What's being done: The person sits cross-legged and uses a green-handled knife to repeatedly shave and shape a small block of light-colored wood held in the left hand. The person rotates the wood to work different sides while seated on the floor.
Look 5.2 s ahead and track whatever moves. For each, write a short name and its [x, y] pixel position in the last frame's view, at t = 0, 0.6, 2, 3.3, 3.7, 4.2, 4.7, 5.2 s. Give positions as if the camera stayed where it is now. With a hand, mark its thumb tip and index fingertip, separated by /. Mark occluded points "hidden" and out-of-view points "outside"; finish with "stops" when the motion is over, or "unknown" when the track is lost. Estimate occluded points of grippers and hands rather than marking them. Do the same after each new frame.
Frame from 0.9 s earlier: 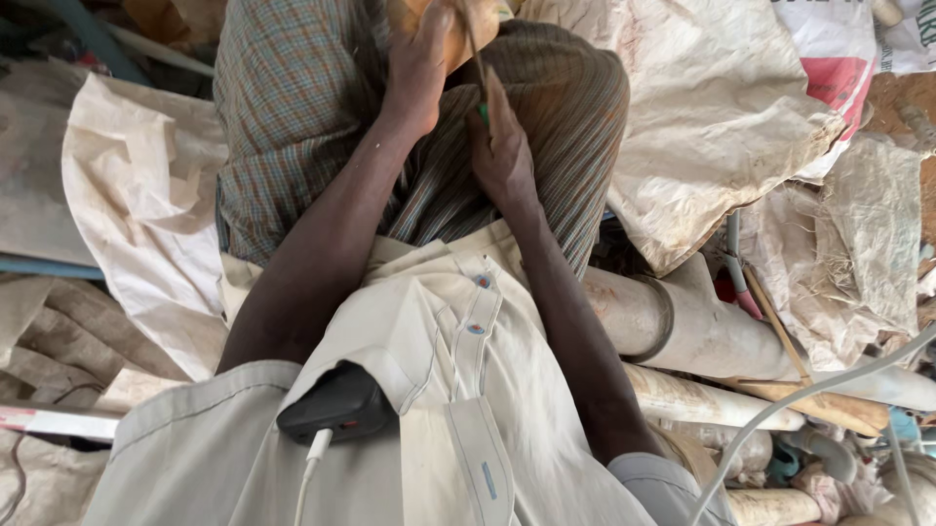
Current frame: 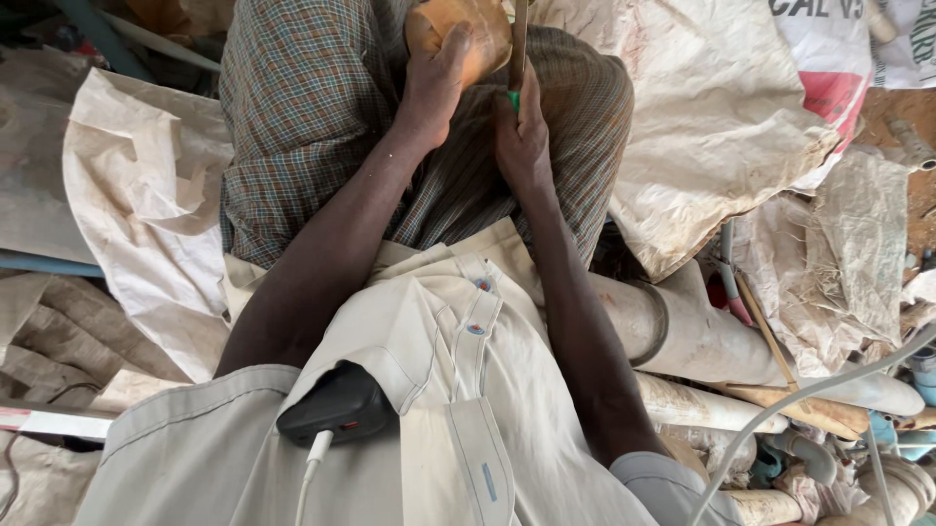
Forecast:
green-handled knife: [518, 70] [487, 89] [515, 79] [490, 82] [510, 77] [507, 80] [486, 91] [493, 84]
left hand: [457, 39]/[446, 12] [440, 16]/[432, 4] [462, 25]/[456, 3] [455, 13]/outside [463, 27]/outside [457, 14]/[459, 9] [456, 15]/outside [455, 28]/[456, 6]
right hand: [501, 101]/[519, 59] [485, 106]/[496, 67] [498, 107]/[524, 66] [487, 109]/[510, 69] [494, 103]/[519, 61] [492, 118]/[512, 84] [485, 105]/[505, 67] [485, 107]/[508, 66]

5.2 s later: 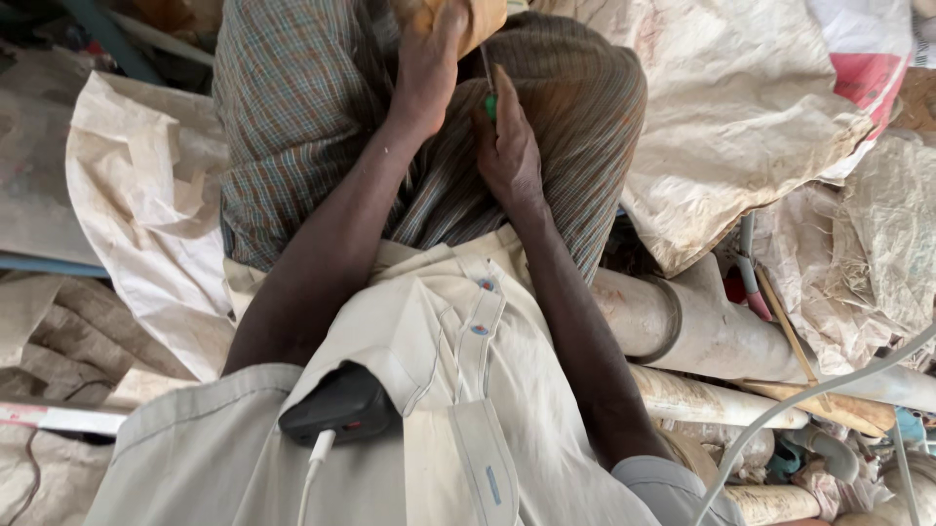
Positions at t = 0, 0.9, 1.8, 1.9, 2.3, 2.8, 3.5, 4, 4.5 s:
light orange-brown wood block: [459, 20] [453, 24] [428, 0] [441, 10] [445, 20] [464, 16] [459, 17] outside [447, 17]
green-handled knife: [487, 77] [503, 78] [554, 78] [589, 79] [643, 87] [557, 107] [514, 90] [682, 116] [861, 196]
left hand: [448, 21]/outside [466, 30]/[481, 32] outside [435, 8]/outside [446, 22]/outside [448, 4]/outside [444, 12]/outside outside [446, 22]/[431, 16]
right hand: [479, 101]/[501, 57] [497, 104]/[507, 65] [542, 108]/[558, 66] [567, 111]/[582, 72] [632, 119]/[623, 79] [541, 137]/[571, 106] [501, 123]/[517, 89] [666, 125]/[649, 112] [831, 217]/[871, 191]

